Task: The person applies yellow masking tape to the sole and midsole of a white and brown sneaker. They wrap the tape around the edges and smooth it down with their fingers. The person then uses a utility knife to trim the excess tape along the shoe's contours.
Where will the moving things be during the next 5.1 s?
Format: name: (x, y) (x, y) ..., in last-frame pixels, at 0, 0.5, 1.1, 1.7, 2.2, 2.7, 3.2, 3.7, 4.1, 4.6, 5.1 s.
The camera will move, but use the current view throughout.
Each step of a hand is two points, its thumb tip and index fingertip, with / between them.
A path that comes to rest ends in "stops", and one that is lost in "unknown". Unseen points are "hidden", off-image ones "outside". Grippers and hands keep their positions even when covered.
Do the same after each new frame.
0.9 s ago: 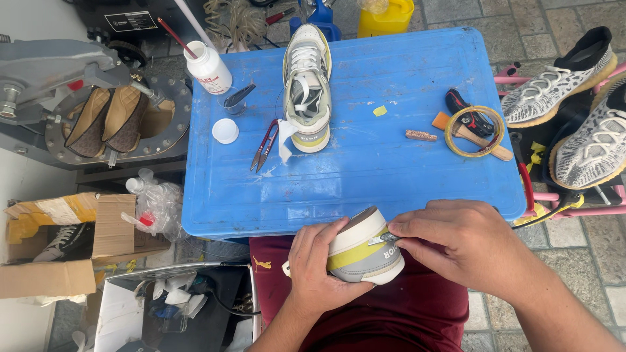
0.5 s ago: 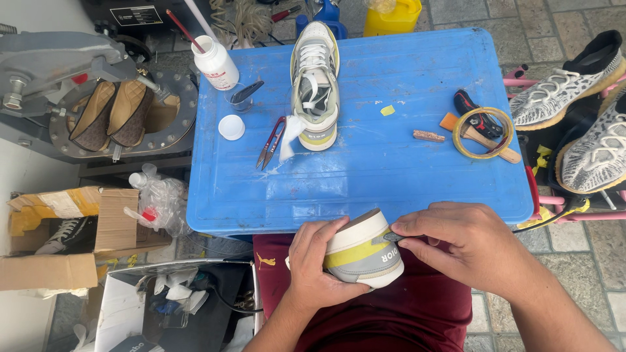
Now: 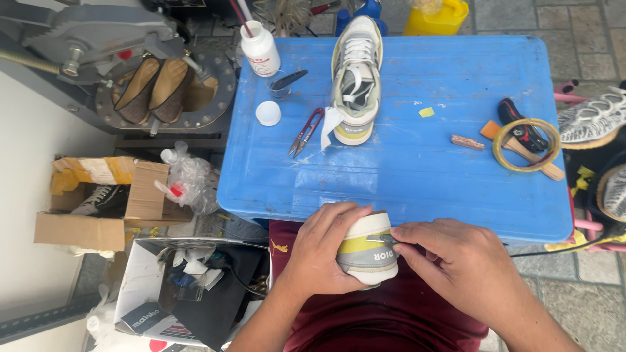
white and grey Dior sneaker with yellow tape: (367, 249) (350, 252) (360, 248) (362, 250) (357, 251) (350, 253) (341, 250) (337, 250) (330, 247) (322, 246) (317, 245)
dark utility knife: (389, 239) (375, 239) (384, 238) (384, 238) (384, 237) (387, 239) (378, 238) (381, 239) (376, 238) (368, 238) (362, 238)
left hand: (375, 275)/(366, 208) (365, 275)/(349, 210) (374, 271)/(357, 205) (376, 274)/(361, 209) (372, 274)/(356, 210) (367, 273)/(343, 212) (353, 268)/(329, 207) (348, 268)/(324, 207) (339, 266)/(317, 205) (331, 265)/(320, 200) (327, 264)/(312, 201)
right hand: (403, 250)/(396, 231) (389, 251)/(384, 232) (394, 249)/(392, 229) (395, 250)/(392, 231) (396, 247)/(393, 230) (391, 249)/(385, 229) (377, 247)/(375, 229) (375, 247)/(370, 230) (369, 245)/(363, 230) (361, 245)/(355, 231) (358, 244)/(350, 232)

